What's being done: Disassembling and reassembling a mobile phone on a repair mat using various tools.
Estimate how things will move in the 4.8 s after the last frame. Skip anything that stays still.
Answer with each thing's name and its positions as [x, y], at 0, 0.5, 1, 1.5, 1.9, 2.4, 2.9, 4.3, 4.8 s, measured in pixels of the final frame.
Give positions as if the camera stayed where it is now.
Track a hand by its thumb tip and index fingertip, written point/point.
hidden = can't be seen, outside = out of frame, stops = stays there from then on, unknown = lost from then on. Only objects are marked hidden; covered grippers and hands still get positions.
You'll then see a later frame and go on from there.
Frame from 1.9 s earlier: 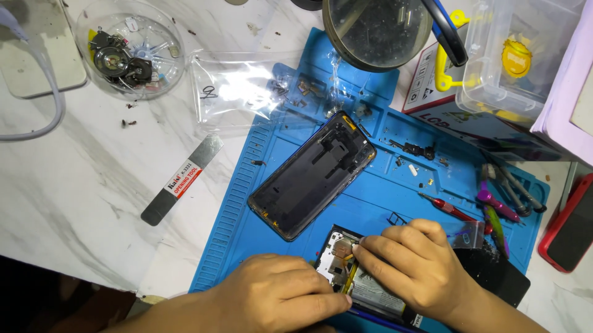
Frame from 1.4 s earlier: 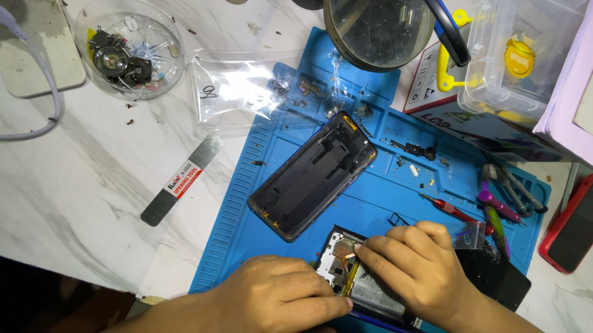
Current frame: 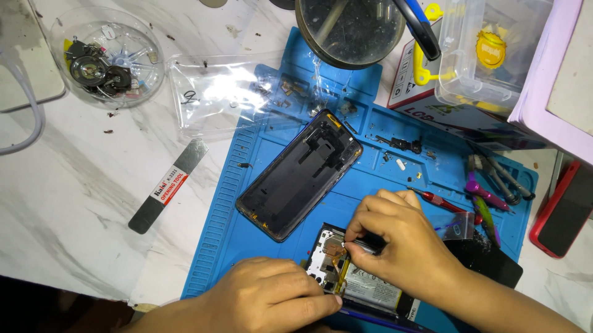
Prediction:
blue-purple Vivo phone back cover: [371, 318] [370, 319] [375, 322] [375, 324] [365, 318] [359, 315] [361, 310] [368, 310] [381, 310]
left hand: [323, 306]/[338, 299] [325, 304]/[339, 302] outside outside [339, 332]/[322, 321] [329, 314]/[333, 316] [327, 299]/[339, 299] [336, 312]/[342, 291] [338, 308]/[344, 288]
right hand: [346, 246]/[353, 250] [352, 248]/[344, 250] [394, 301]/[385, 289] [381, 288]/[380, 285] [372, 269]/[364, 268] [348, 249]/[356, 251] [348, 245]/[359, 253] [356, 255]/[352, 246] [366, 255]/[352, 243]

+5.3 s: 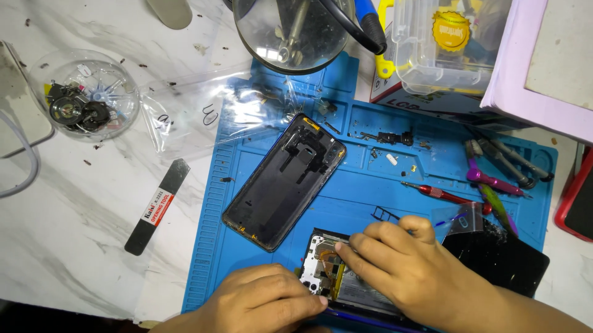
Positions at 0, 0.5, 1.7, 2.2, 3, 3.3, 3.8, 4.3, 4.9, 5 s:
blue-purple Vivo phone back cover: [361, 318] [374, 326] [375, 309] [362, 304] [379, 263] [374, 243] [372, 234] [365, 227] [362, 224] [362, 222]
left hand: [320, 316]/[324, 302] [318, 314]/[325, 304] [318, 300]/[319, 276] [314, 269]/[317, 241] [307, 252]/[326, 251] [319, 243]/[328, 231] [325, 229]/[342, 213] [326, 211]/[342, 199] stops
right hand: [363, 259]/[341, 247] [384, 253]/[377, 249] [451, 313]/[434, 292] outside/[405, 326] [438, 289]/[416, 236] [432, 311]/[430, 303] [384, 276]/[374, 263] [404, 290]/[379, 291] [373, 269]/[331, 266] [370, 268]/[318, 262]

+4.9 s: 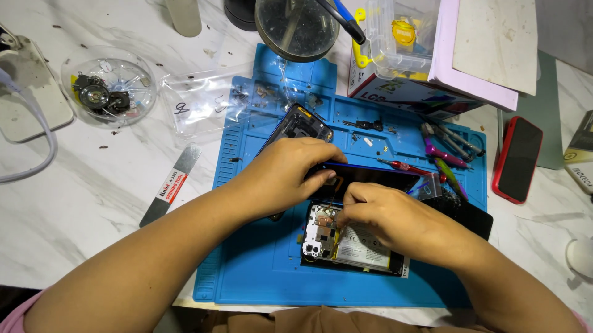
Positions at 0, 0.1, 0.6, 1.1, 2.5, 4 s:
right hand: [371, 224]/[337, 223] [368, 224]/[325, 221] [341, 224]/[342, 220] [356, 229]/[349, 218] [353, 234]/[339, 215] [346, 234]/[340, 212]

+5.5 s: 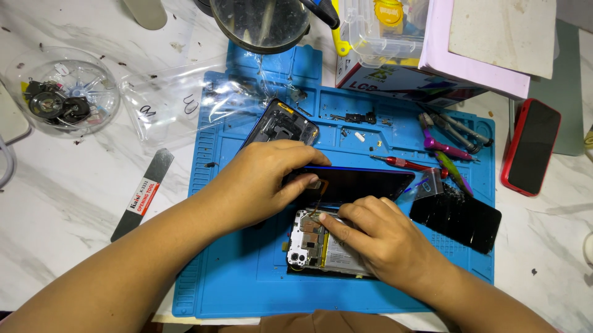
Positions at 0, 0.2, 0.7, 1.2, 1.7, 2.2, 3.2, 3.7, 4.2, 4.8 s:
blue-purple Vivo phone back cover: [354, 184] [354, 185] [354, 185] [354, 185] [355, 188] [355, 215] [359, 217] stops
silver precision screwdriver with black cap: [456, 134] [456, 134] [456, 134] [456, 134] [456, 134] [456, 134] [456, 134] [458, 129] [563, 150] [440, 203]
left hand: [314, 178]/[326, 168] [313, 180]/[326, 168] [313, 179]/[327, 169] [314, 181]/[327, 170] [315, 182]/[328, 172] [302, 228]/[327, 207] [313, 225]/[331, 211] [316, 226]/[330, 213] [307, 230]/[331, 216] [309, 228]/[327, 213]
right hand: [339, 231]/[324, 213] [347, 234]/[331, 213] [342, 231]/[331, 214] [345, 230]/[334, 213] [349, 257]/[330, 245] [478, 170]/[460, 164] [535, 142]/[529, 134] [475, 143]/[475, 137] outside [402, 214]/[451, 195]

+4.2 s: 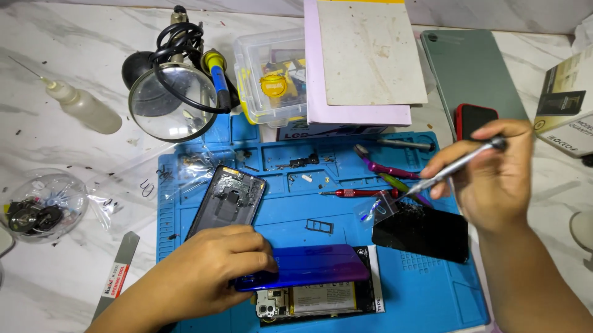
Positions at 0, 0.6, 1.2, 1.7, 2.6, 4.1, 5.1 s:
blue-purple Vivo phone back cover: [301, 266] [301, 265] [303, 253] [298, 234] [290, 232] stops
silver precision screwdriver with black cap: [454, 166] [365, 237] [401, 181] [364, 210] [326, 243] [304, 276] [324, 302]
left hand: [256, 287]/[271, 270] [256, 285]/[266, 268] [250, 261]/[271, 249] [253, 242]/[271, 221] [251, 241]/[265, 222] stops
right hand: [488, 147]/[482, 141] [342, 252]/[362, 231] [398, 183]/[425, 136] [356, 226]/[385, 166] [323, 257]/[347, 228] [306, 279]/[322, 282] [336, 316]/[304, 280]

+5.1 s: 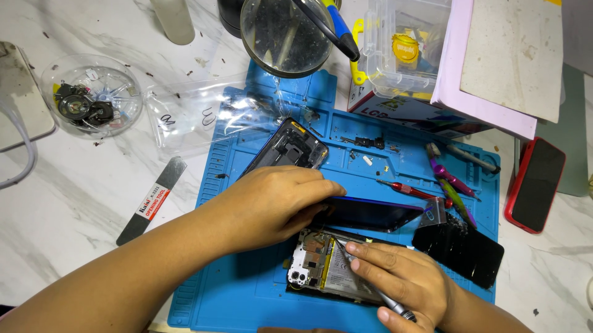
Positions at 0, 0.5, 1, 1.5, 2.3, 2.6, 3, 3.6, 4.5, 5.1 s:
silver precision screwdriver with black cap: [378, 291] [382, 282] [380, 276] [372, 262] hidden hidden hidden hidden hidden hidden
right hand: [383, 308]/[357, 264] [403, 299]/[362, 258] [400, 288]/[364, 256] [367, 267]/[396, 267] [355, 265]/[348, 248] [345, 267]/[345, 249] [349, 269]/[353, 259] [337, 260]/[350, 263] [350, 276]/[342, 267] [356, 270]/[350, 248]

